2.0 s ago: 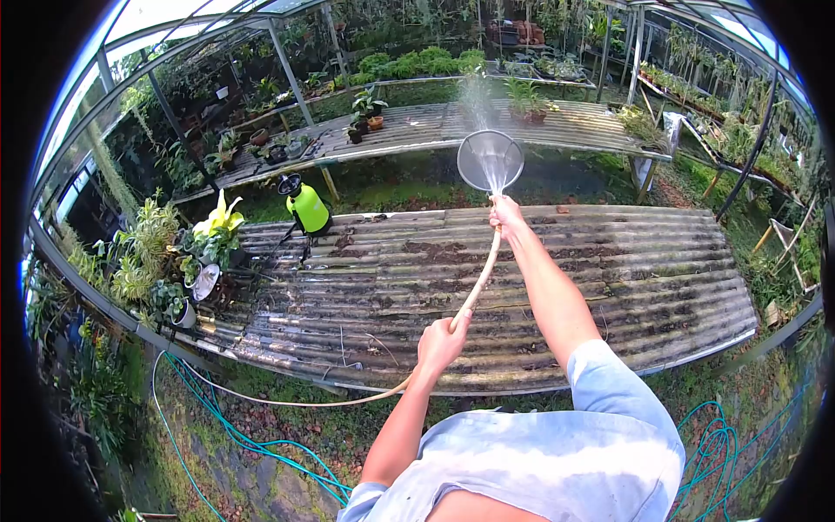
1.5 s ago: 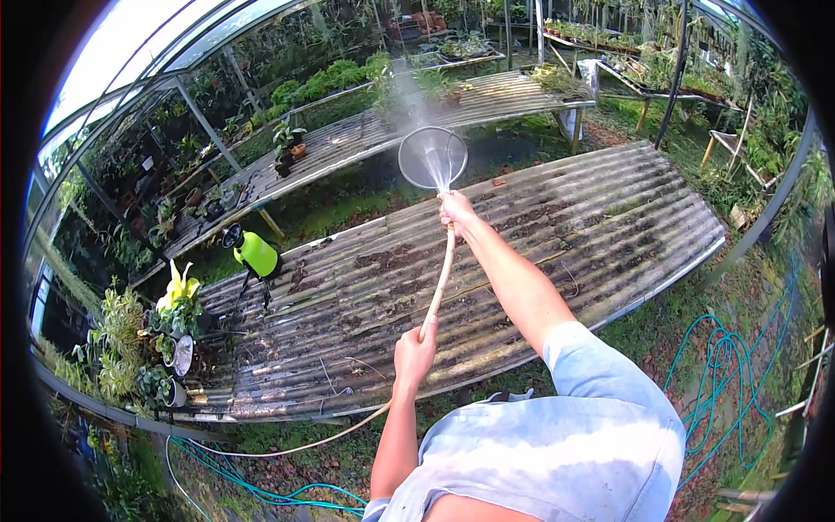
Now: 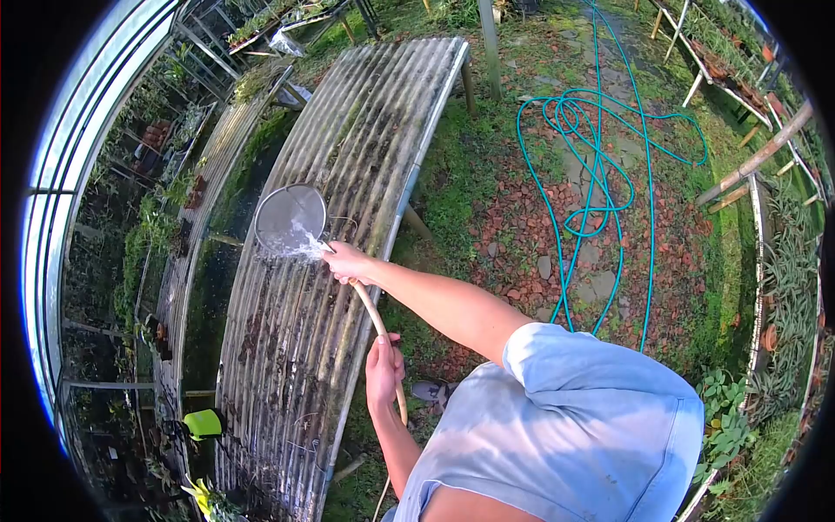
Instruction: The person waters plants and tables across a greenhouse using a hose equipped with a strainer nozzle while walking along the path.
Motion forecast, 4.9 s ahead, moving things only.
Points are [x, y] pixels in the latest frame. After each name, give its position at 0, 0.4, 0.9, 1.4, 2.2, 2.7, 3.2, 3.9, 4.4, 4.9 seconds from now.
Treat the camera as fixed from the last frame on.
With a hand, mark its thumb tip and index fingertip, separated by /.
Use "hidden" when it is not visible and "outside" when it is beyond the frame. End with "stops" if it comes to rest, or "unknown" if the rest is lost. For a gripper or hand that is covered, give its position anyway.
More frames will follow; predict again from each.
round metal mesh strainer: [291, 221] [378, 123] [414, 35] outside [454, 18] [502, 42] [539, 27] outside outside outside
beige garden hose: [376, 317] [462, 219] [485, 126] [486, 90] [542, 88] [604, 105] [619, 75] [588, 18] outside outside
left hand: [382, 338]/[398, 339] [471, 234]/[487, 240] [499, 150]/[504, 160] [485, 150]/[495, 166] [582, 123]/[594, 131] [625, 140]/[638, 149] [634, 87]/[638, 95] [599, 26]/[606, 33] [582, 10]/[588, 15] outside
right hand: [321, 253]/[323, 261] [407, 154]/[409, 162] [444, 62]/[438, 64] [467, 14]/[464, 15] [475, 28]/[473, 30] [525, 50]/[523, 53] [555, 36]/[554, 38] outside outside outside

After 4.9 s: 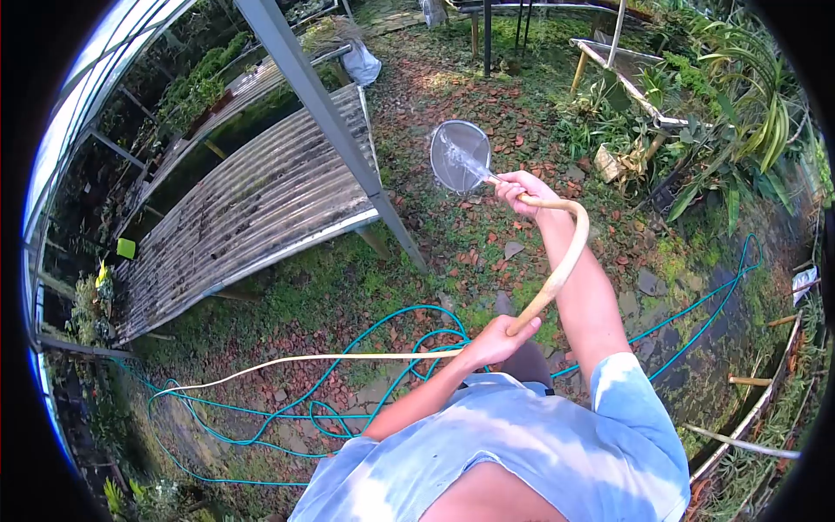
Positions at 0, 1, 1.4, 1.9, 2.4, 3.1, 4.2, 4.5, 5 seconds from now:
round metal mesh strainer: [461, 157] [477, 67] [431, 27] [388, 45] [371, 15] [386, 86] [419, 60] [432, 58] [432, 35]
beige garden hose: [558, 278] [541, 128] [478, 111] [453, 104] [491, 103] [562, 153] [417, 28] [438, 21] [469, 22]
left hand: [537, 322]/[516, 343] [569, 128]/[577, 150] [498, 132]/[510, 145] [489, 112]/[506, 121] [536, 148]/[545, 158] [638, 158]/[645, 170] [462, 49]/[470, 61] [452, 37]/[450, 45] [474, 51]/[461, 48]
right hand: [500, 176]/[489, 179] [502, 80]/[499, 81] [459, 41]/[454, 44] [411, 51]/[409, 54] [386, 24]/[387, 25] [401, 91]/[402, 91] [428, 59]/[430, 60] [441, 50]/[442, 54] [454, 31]/[450, 34]

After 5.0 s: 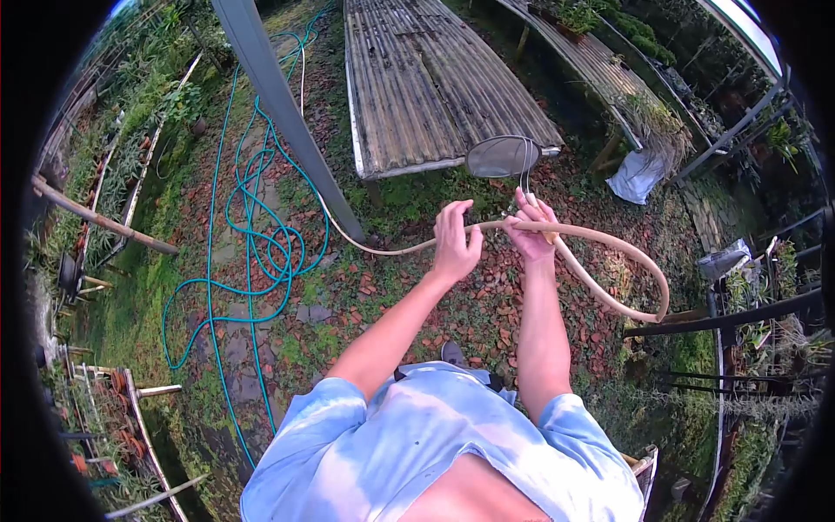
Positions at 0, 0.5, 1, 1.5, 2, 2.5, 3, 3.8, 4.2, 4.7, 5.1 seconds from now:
round metal mesh strainer: [504, 157] [549, 174] [526, 194] [476, 214] [597, 189] [640, 151] [655, 134] [669, 123] [693, 143] [704, 140] [712, 139]
beige garden hose: [574, 231] [508, 241] [424, 278] [345, 307] [392, 239] [507, 176] [601, 182] [614, 177] [649, 185] [675, 183] [685, 179]
left hand: [478, 228]/[469, 202] [429, 273]/[420, 273] [360, 343]/[345, 362] [293, 406]/[289, 423] [239, 338]/[235, 339] [415, 227]/[382, 219] [607, 200]/[586, 177] [582, 207]/[574, 220] [626, 212]/[619, 220] [656, 195]/[648, 201] [673, 185]/[665, 192]
right hand: [542, 201]/[519, 189] [590, 210]/[575, 196] [562, 194]/[555, 188] [498, 189]/[485, 186] [576, 195]/[572, 197] [613, 154]/[608, 156] [633, 147]/[625, 152] [653, 137]/[649, 136] [682, 153]/[678, 152] [697, 155]/[695, 156] [705, 155]/[704, 154]

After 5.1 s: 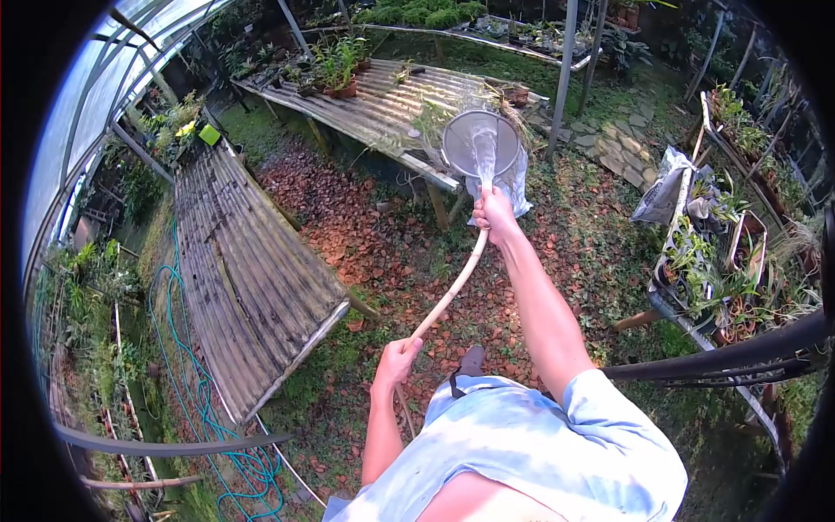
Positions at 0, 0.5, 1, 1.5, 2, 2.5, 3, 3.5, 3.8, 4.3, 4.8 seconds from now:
round metal mesh strainer: [480, 145] [501, 133] [555, 114] [607, 92] [623, 71] [613, 59] [612, 60] [619, 52] stops
beige garden hose: [446, 299] [463, 262] [527, 220] [593, 174] [610, 136] [605, 112] [608, 108] [628, 97] [625, 98] [621, 100] [616, 101]
left hand: [421, 339]/[414, 358] [439, 284]/[432, 311] [501, 240]/[488, 260] [572, 190]/[563, 208] [595, 143]/[585, 158] [594, 118]/[588, 131] [601, 113]/[595, 124] [623, 104]/[621, 114] [620, 103]/[616, 113] [612, 110]/[612, 120] [607, 108]/[603, 119]
right hand: [484, 191]/[480, 190] [500, 172]/[498, 172] [558, 150]/[552, 151] [609, 124]/[605, 125] [625, 98]/[622, 98] [616, 81]/[613, 82] [614, 79]/[611, 79] [624, 71]/[621, 70] stops

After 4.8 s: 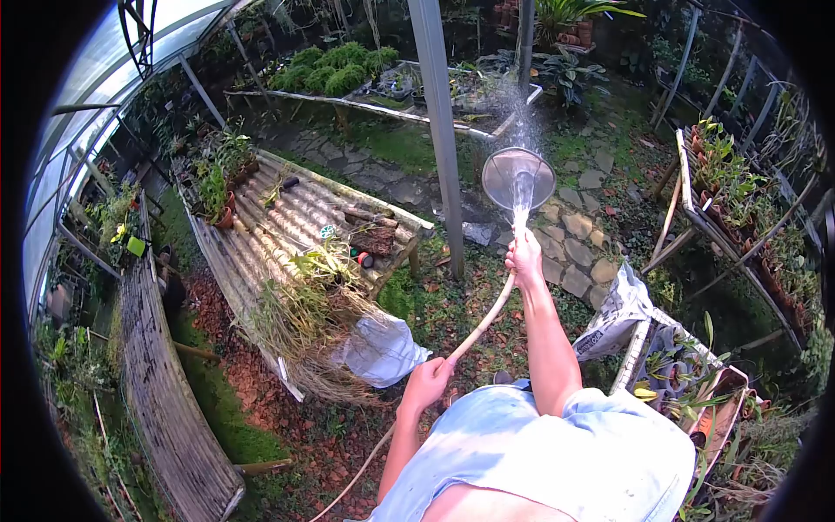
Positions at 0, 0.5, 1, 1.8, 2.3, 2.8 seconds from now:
round metal mesh strainer: [518, 180] [511, 174] [536, 177] [528, 174] [526, 175] [520, 170]
beige garden hose: [485, 324] [481, 324] [497, 317] [514, 307] [507, 303] [498, 305]
left hand: [452, 360]/[447, 374] [450, 363]/[446, 378] [469, 353]/[465, 367] [491, 341]/[486, 356] [482, 342]/[480, 356] [473, 342]/[473, 356]
right hand: [519, 229]/[513, 228] [513, 226]/[507, 225] [531, 224]/[525, 222] [531, 220]/[527, 215] [526, 219]/[521, 216] [519, 215]/[513, 213]

